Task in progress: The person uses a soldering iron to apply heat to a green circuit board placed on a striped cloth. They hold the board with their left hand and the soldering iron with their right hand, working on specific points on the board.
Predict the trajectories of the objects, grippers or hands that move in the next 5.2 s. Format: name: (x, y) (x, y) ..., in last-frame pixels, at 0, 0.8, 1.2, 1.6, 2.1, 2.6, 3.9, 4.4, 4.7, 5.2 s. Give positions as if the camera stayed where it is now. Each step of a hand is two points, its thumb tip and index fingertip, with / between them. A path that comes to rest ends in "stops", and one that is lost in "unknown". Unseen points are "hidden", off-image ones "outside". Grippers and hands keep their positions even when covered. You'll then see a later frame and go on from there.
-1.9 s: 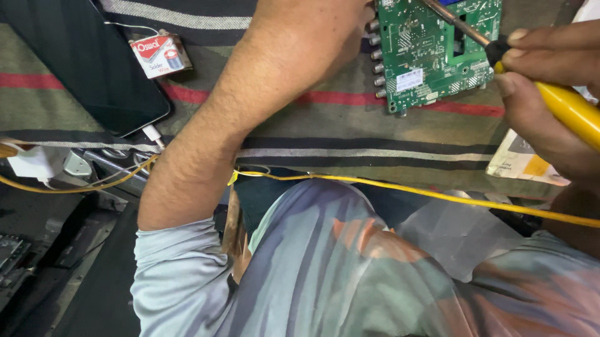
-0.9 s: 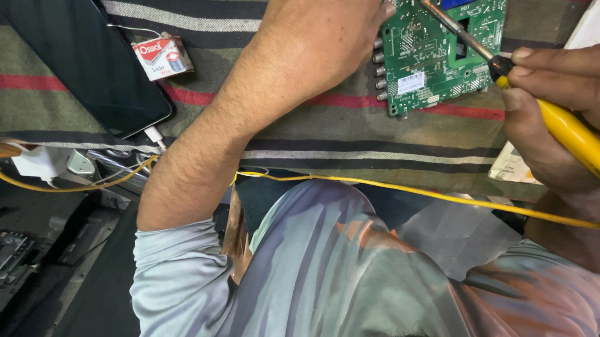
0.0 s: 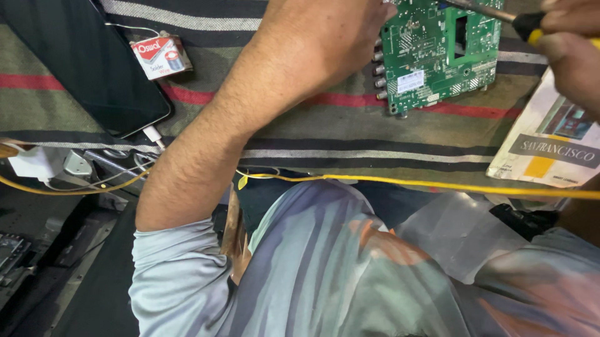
yellow-handled soldering iron: (532, 29) (522, 54) (517, 55) (513, 47) (536, 5) (524, 33) (510, 55) (492, 73) (501, 74) (513, 76)
left hand: (387, 15)/(371, 9) (390, 20)/(373, 14) (392, 20)/(373, 17) (393, 13)/(377, 8) (393, 17)/(377, 9) (390, 9)/(377, 5) (385, 12)/(378, 5) (387, 10)/(378, 6) (397, 13)/(389, 2) (409, 21)/(401, 6)
right hand: (529, 51)/(525, 41) (537, 80)/(544, 65) (530, 85)/(538, 63) (521, 86)/(528, 66) (503, 28)/(494, 39) (500, 50)/(490, 57) (515, 87)/(525, 65) (496, 103)/(505, 83) (503, 98)/(518, 81) (519, 98)/(534, 81)

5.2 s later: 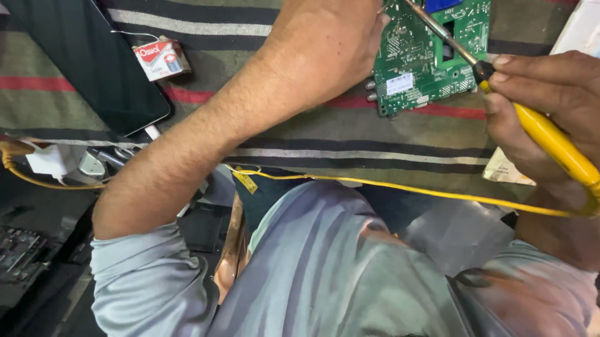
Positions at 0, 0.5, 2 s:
right hand: (491, 96)/(502, 78) (499, 97)/(508, 82) (503, 96)/(515, 83)

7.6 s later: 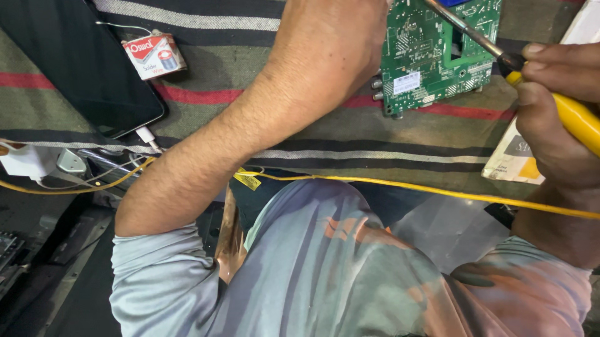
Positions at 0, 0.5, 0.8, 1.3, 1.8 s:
yellow-handled soldering iron: (512, 67) (509, 65) (521, 44) (524, 28) (528, 30)
right hand: (528, 95)/(534, 85) (521, 94)/(528, 78) (520, 75)/(528, 54) (494, 28)/(480, 55) (504, 34)/(492, 58)

